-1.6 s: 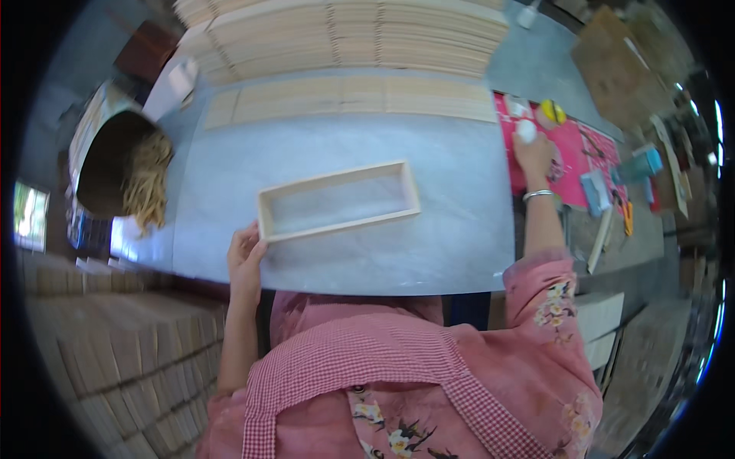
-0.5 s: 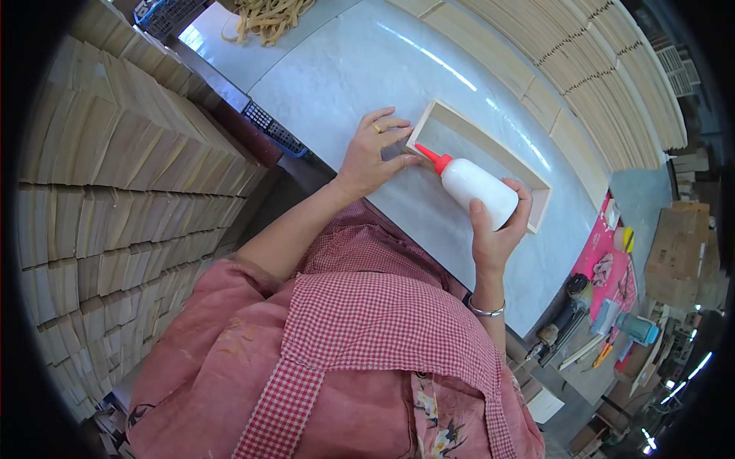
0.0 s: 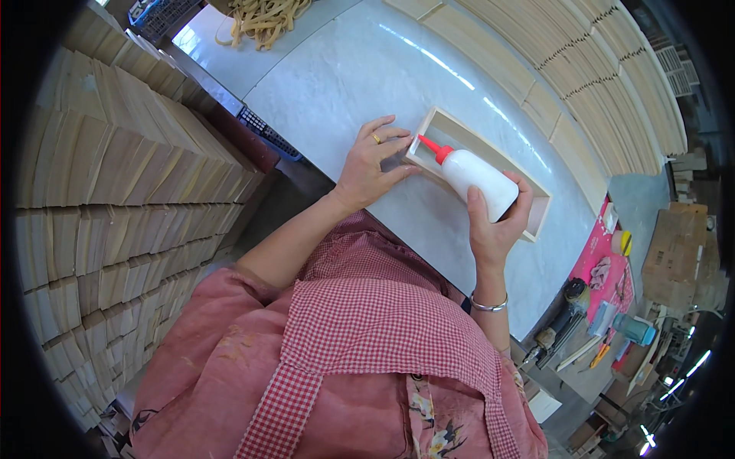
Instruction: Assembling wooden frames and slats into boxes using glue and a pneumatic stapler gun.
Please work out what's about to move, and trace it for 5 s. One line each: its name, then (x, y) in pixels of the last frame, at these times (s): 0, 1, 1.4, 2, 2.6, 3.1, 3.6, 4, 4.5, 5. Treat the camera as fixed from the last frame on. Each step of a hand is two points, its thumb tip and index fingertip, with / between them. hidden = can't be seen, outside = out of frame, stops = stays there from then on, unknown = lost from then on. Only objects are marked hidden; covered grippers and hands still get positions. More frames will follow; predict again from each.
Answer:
white glue bottle with red nozzle: (475, 181) (537, 203) (562, 234) (565, 261) (514, 250) (472, 213) (523, 263) (544, 287) (583, 274) (596, 249)
right hand: (469, 191)/(505, 173) (533, 205)/(559, 204) (559, 234)/(581, 239) (563, 258)/(584, 264) (516, 260)/(537, 254) (465, 220)/(500, 208) (520, 267)/(546, 264) (542, 289)/(561, 292) (578, 278)/(588, 287) (595, 265)/(599, 273)

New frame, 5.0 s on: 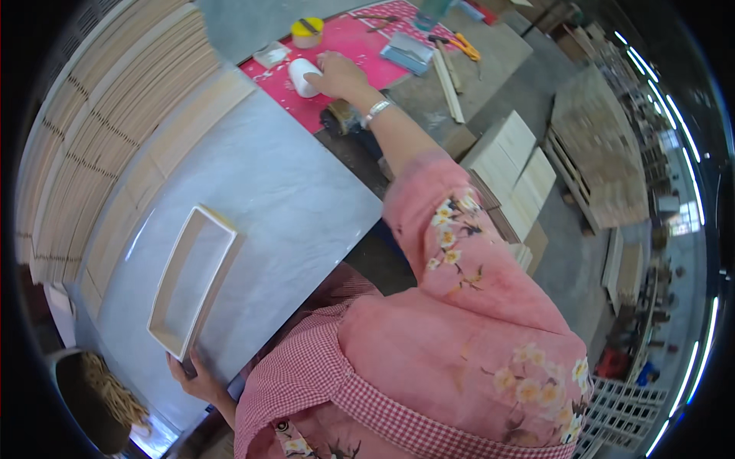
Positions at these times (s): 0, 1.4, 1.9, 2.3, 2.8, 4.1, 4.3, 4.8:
wide thin wooden panel: (531, 190) (553, 153) (520, 174) (514, 171) (515, 164) (594, 170) (346, 100) (184, 300)
right hand: (323, 78)/(338, 68) (551, 137)/(555, 137) (524, 149)/(536, 163) (520, 172)/(523, 184) (531, 161)/(527, 162) (562, 181)/(567, 181) (421, 165)/(417, 119) (230, 247)/(181, 248)

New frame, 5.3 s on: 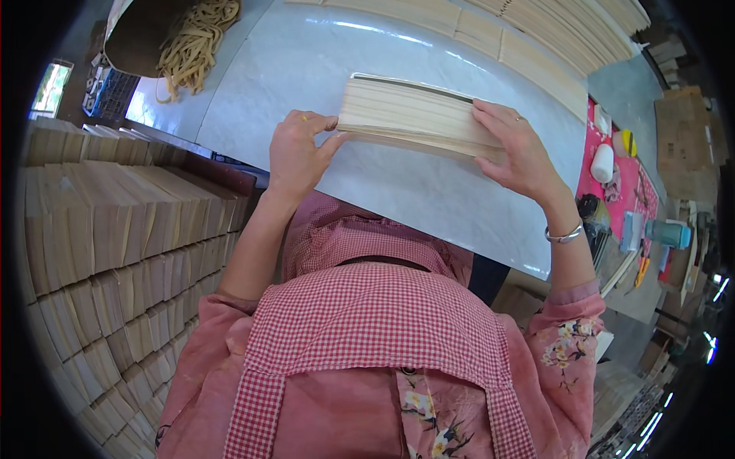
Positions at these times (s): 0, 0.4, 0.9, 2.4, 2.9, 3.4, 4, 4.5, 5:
wide thin wooden panel: (420, 117) (424, 120) (434, 125) (417, 136) stops
narrow wooden slat: (619, 271) (619, 271) (619, 271) (624, 271) (629, 276) (599, 131) (440, 86) (435, 97) (434, 100)
left hand: (340, 135)/(335, 122) (337, 136)/(332, 124) (335, 136)/(331, 123) (233, 115)/(235, 126) (243, 91)/(245, 112) (271, 63)/(273, 41) (336, 66)/(340, 64) (351, 75)/(349, 74) (350, 78)/(350, 77)
right hand: (488, 158)/(476, 114) (492, 155)/(483, 121) (514, 177)/(516, 171) (613, 276)/(613, 276) (612, 291)/(611, 290) (589, 186)/(590, 187) (523, 130)/(523, 124) (513, 137)/(512, 135) (510, 138)/(508, 135)

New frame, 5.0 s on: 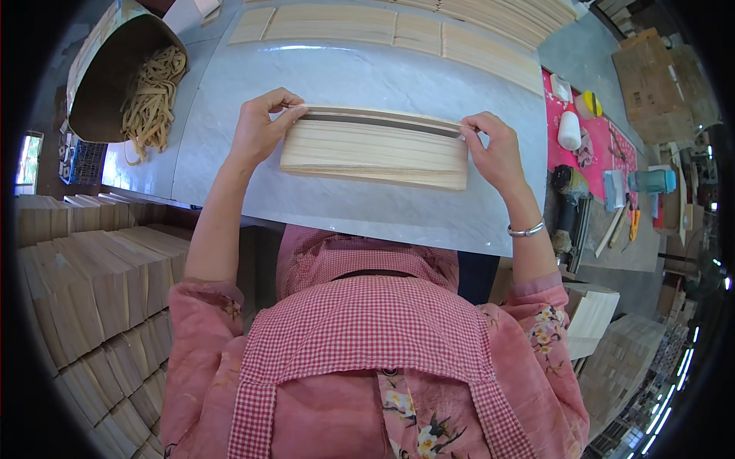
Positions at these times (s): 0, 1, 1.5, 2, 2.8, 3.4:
left hand: (300, 110)/(301, 109) (297, 106)/(299, 106) (286, 116)/(288, 116) (283, 120)/(284, 119) (277, 124)/(281, 117) (413, 190)/(417, 153)
right hand: (468, 132)/(466, 129) (471, 131)/(471, 131) (476, 142)/(473, 141) (470, 155)/(468, 150) (462, 182)/(459, 182) (460, 199)/(461, 193)

